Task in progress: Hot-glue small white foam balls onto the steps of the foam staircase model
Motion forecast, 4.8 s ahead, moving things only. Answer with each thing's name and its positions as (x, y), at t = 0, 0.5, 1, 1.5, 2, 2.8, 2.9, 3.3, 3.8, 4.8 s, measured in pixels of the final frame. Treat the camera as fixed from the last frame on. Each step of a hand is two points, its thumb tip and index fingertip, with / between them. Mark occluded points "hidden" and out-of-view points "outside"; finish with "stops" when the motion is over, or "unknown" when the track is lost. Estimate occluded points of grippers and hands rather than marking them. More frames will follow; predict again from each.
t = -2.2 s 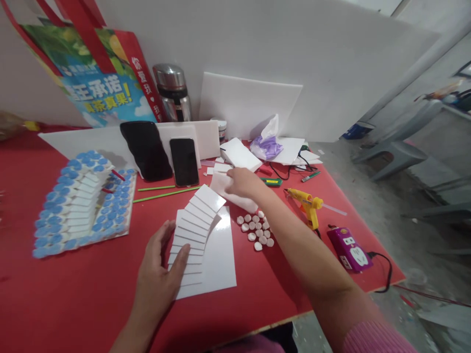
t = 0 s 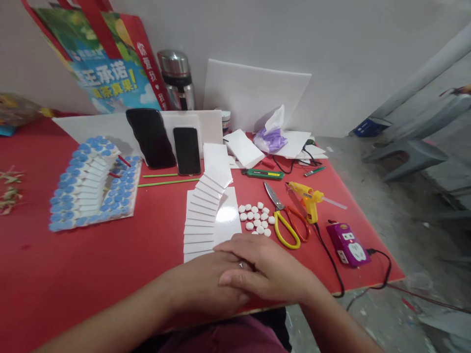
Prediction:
yellow hot glue gun: (307, 195) (307, 195) (307, 195) (307, 195) (309, 193) (336, 200) (323, 199) (311, 180) stops
small white foam ball: (255, 234) (255, 234) (255, 234) (255, 234) (257, 234) (240, 235) (245, 242) (256, 249) (259, 238) hidden
left hand: (253, 286)/(265, 286) (248, 289)/(265, 284) (203, 258)/(222, 243) (232, 244)/(243, 238) (256, 238)/(253, 236) (244, 240)/(238, 231) (249, 245)/(245, 239) (256, 249)/(259, 248) (259, 241)/(260, 235) (275, 217)/(276, 222)
right hand: (218, 286)/(212, 253) (255, 238)/(249, 235) (307, 223)/(307, 232) (306, 205)/(313, 207) (297, 202)/(306, 209) (312, 205)/(307, 202) (298, 203)/(292, 201) (291, 185)/(287, 184) (292, 186)/(288, 187) (294, 185)/(289, 187)

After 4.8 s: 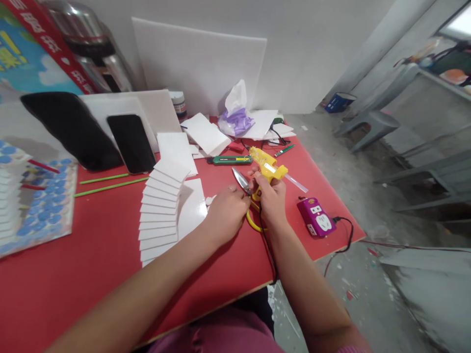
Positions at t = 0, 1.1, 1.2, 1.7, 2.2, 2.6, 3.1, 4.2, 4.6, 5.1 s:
yellow hot glue gun: (267, 165) (165, 214) (169, 218) (166, 234) (165, 237) (178, 225) (174, 226) (168, 244) (169, 243) (166, 246)
small white foam ball: hidden (120, 224) (118, 220) (120, 228) (128, 226) (118, 238) (148, 251) (128, 230) (130, 232) (128, 234)
left hand: (243, 206)/(245, 212) (117, 228)/(116, 218) (118, 227)/(114, 218) (116, 233)/(121, 221) (124, 234)/(130, 217) (114, 246)/(124, 229) (144, 257)/(152, 245) (126, 237)/(127, 220) (128, 239)/(131, 223) (127, 240)/(130, 224)
right hand: (255, 171)/(251, 173) (168, 220)/(169, 230) (174, 224)/(175, 234) (172, 240)/(182, 251) (170, 241)/(179, 252) (169, 240)/(183, 229) (161, 243)/(168, 240) (167, 247)/(182, 249) (171, 243)/(189, 252) (169, 246)/(194, 253)

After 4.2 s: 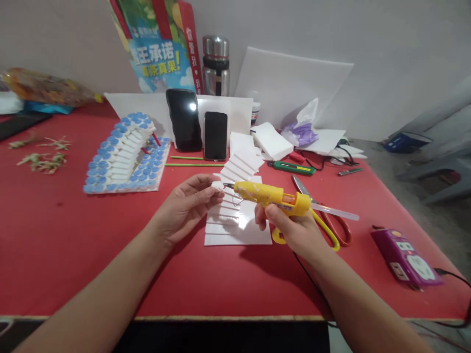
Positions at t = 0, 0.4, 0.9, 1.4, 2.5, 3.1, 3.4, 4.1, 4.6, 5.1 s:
yellow hot glue gun: (274, 196) (273, 198) (272, 198) (273, 197) (271, 196) (280, 192) (293, 179) (292, 180) stops
small white foam ball: (218, 186) (219, 188) (219, 188) (218, 186) (217, 186) (215, 184) (206, 226) (209, 239) stops
left hand: (219, 190)/(216, 179) (220, 192)/(218, 182) (221, 191)/(220, 182) (219, 190)/(217, 182) (218, 191)/(215, 181) (219, 187)/(214, 180) (211, 233)/(211, 223) (208, 244)/(211, 234) (207, 244)/(213, 234) (195, 244)/(202, 234)
right hand: (263, 204)/(258, 220) (261, 205)/(262, 227) (260, 206)/(268, 230) (260, 205)/(270, 230) (259, 204)/(269, 230) (273, 197)/(267, 221) (289, 179)/(275, 203) (285, 180)/(275, 203) stops

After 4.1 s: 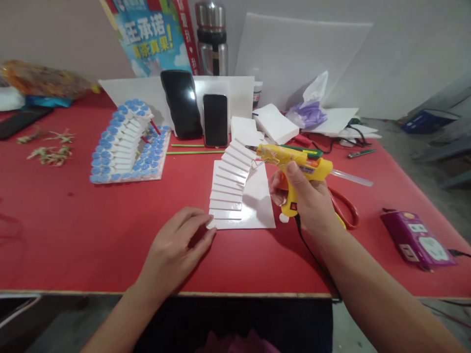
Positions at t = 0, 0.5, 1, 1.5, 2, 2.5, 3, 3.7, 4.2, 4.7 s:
yellow hot glue gun: (294, 160) (293, 161) (292, 163) (290, 163) (289, 164) (295, 160) (306, 154) (344, 135) (342, 137) (279, 167)
small white foam ball: (284, 218) (284, 218) (284, 218) (284, 218) (284, 218) (284, 218) (284, 218) (288, 214) (288, 208) (222, 170)
left hand: (211, 228)/(214, 219) (210, 228)/(215, 219) (198, 228)/(204, 219) (202, 232)/(216, 227) (204, 233)/(217, 227) (209, 239)/(188, 197) (216, 229)/(199, 192) (288, 219)/(278, 217) (285, 206)/(290, 202) (226, 174)/(223, 161)
right hand: (287, 160)/(277, 186) (285, 161)/(276, 185) (285, 162)/(277, 187) (283, 164)/(276, 186) (282, 164)/(278, 188) (295, 157)/(282, 179) (309, 148)/(292, 173) (347, 128)/(319, 154) (342, 129)/(315, 156) (274, 171)/(263, 191)

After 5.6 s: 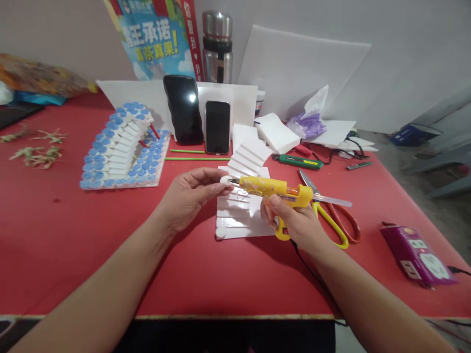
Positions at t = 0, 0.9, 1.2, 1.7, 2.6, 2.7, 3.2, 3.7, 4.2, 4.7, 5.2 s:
yellow hot glue gun: (275, 189) (277, 191) (277, 191) (278, 189) (279, 190) (278, 190) (279, 190) (278, 190) (279, 189) (279, 190) (289, 182)
small white foam ball: (227, 181) (226, 180) (226, 180) (225, 179) (226, 180) (226, 181) (226, 180) (228, 181) (227, 182) (222, 177) (218, 212)
left hand: (229, 185)/(224, 175) (229, 184)/(223, 177) (229, 185)/(223, 177) (227, 183)/(222, 176) (230, 185)/(224, 178) (230, 186)/(224, 178) (229, 185)/(225, 178) (230, 187)/(226, 180) (230, 186)/(225, 180) (225, 182)/(219, 175) (221, 217)/(224, 209)
right hand: (270, 194)/(271, 222) (266, 198)/(274, 222) (267, 198)/(274, 223) (268, 196)/(273, 222) (269, 197)/(268, 219) (269, 197)/(269, 220) (267, 198)/(272, 222) (267, 196)/(268, 220) (270, 195)/(264, 215) (271, 196)/(264, 216) (281, 185)/(273, 205)

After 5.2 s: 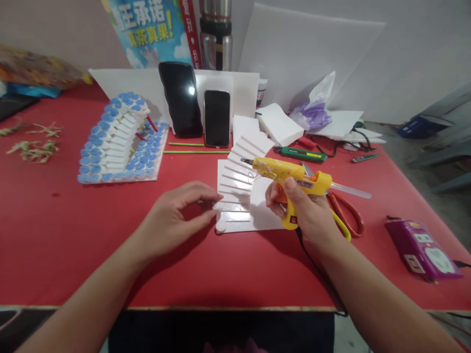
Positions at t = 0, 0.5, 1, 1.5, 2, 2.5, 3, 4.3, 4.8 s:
small white foam ball: (218, 206) (217, 214) (221, 214) stops
left hand: (220, 211)/(223, 202) (218, 218)/(223, 212) (217, 219)/(226, 212) (210, 213)/(223, 204) (221, 213)/(228, 215) (224, 213)/(229, 216) (223, 212)/(228, 214) (225, 212)/(232, 217) (215, 213)/(224, 214)

